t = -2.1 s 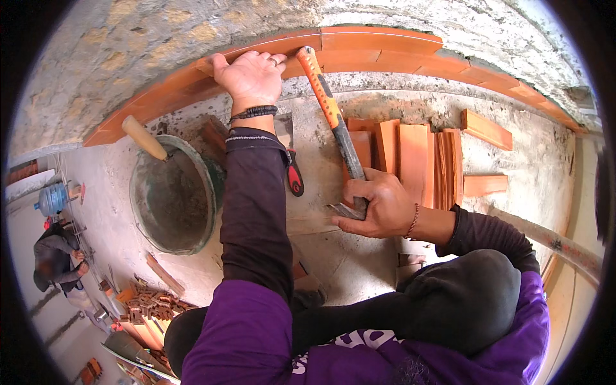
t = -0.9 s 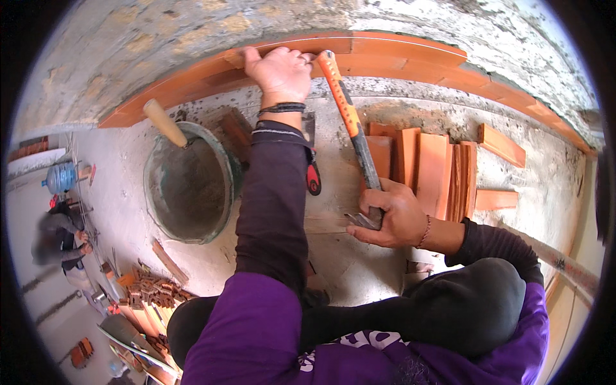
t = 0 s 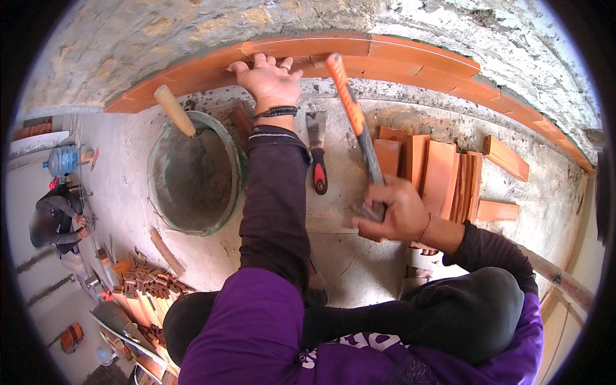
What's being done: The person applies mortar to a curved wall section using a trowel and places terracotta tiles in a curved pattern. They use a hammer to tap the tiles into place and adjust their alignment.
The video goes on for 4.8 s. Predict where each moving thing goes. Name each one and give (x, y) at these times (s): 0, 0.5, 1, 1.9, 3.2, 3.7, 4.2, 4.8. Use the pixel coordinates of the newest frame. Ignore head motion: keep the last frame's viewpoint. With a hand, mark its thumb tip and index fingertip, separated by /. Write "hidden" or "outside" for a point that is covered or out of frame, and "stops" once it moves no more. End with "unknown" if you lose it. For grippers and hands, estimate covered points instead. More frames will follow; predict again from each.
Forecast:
claw hammer with orange handle: (362, 133) (357, 132) (379, 150) (509, 193) (511, 202) (510, 199) (520, 188) (520, 188)
left hand: (233, 62)/(261, 53) (231, 58)/(263, 51) (260, 56)/(284, 52) (379, 46)/(366, 51) (401, 53)/(383, 52) (418, 83)/(416, 86) (390, 112)/(387, 111) (378, 132)/(375, 127)
right hand: (359, 224)/(378, 211) (353, 222)/(372, 209) (378, 240)/(397, 226) (470, 239)/(483, 231) (472, 237)/(485, 229) (471, 239)/(484, 229) (493, 147)/(495, 140) (472, 86)/(471, 80)

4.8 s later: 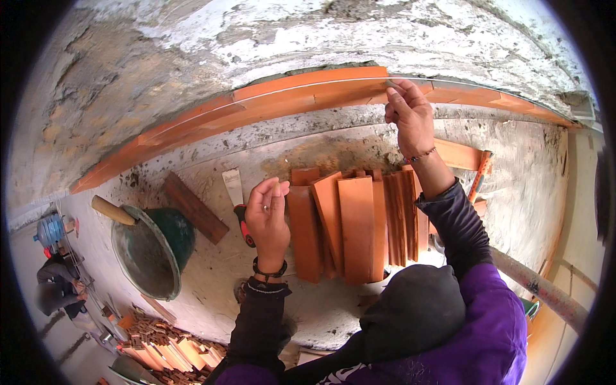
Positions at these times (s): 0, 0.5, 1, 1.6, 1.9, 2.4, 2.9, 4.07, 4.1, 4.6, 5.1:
terracotta tile: (357, 228) (357, 228) (357, 228) (357, 228) (357, 228) (357, 228) (357, 228) (357, 228) (357, 228) (360, 233) (406, 205)
left hand: (277, 189)/(276, 180) (284, 193)/(286, 184) (286, 190)/(287, 180) (290, 192)/(290, 182) (294, 198)/(294, 188) (288, 196)/(290, 187) (290, 199)/(292, 190) (286, 199)/(287, 190) (284, 199)/(284, 189) (305, 213)/(297, 202) (372, 212)/(365, 208)
right hand: (389, 91)/(388, 82) (382, 90)/(381, 78) (377, 77)/(376, 76) (379, 76)/(379, 69) (379, 79)/(379, 73) (368, 82)/(373, 77) (365, 83)/(372, 79) (394, 105)/(396, 109) (396, 112)/(398, 118) (353, 182)/(362, 167) (441, 146)/(435, 145)

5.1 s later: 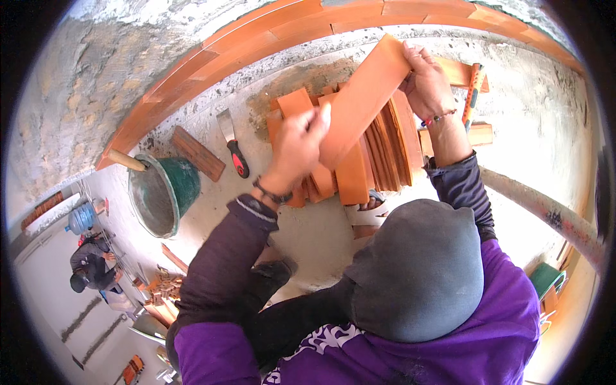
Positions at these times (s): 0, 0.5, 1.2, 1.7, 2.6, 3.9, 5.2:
terracotta tile: (364, 101) (397, 67) (395, 6) outside outside outside outside
left hand: (332, 113)/(333, 117) (373, 82)/(359, 63) (327, 87)/(322, 77) (329, 90)/(327, 82) (338, 95)/(336, 88) (323, 1)/outside outside
right hand: (403, 48)/(400, 50) (422, 43)/(414, 48) outside/(433, 2) outside outside (426, 2)/outside (419, 2)/outside

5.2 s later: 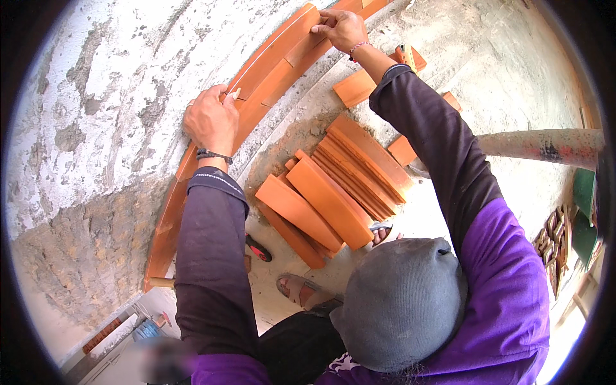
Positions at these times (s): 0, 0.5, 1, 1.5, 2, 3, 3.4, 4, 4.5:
terracotta tile: (273, 53) (274, 52) (271, 53) (269, 56) (273, 54) (252, 211) (191, 358) (224, 340) (203, 332)
wooden-handled trowel: (167, 283) (167, 283) (167, 283) (167, 283) (167, 283) (167, 283) (167, 283) (188, 289) (174, 288)
left hand: (230, 96)/(223, 88) (231, 94)/(222, 88) (235, 98)/(223, 86) (234, 101)/(220, 85) (236, 135)/(222, 126) (208, 203)/(239, 187) (176, 355)/(181, 343) (212, 346)/(211, 330) (203, 342)/(200, 319)
right hand: (313, 29)/(320, 14) (312, 28)/(320, 14) (315, 27)/(323, 13) (313, 28)/(321, 11) (310, 19)/(322, 3) (349, 220)/(339, 193) (238, 253)/(236, 246) (170, 268)/(165, 272) (169, 280)/(166, 275)

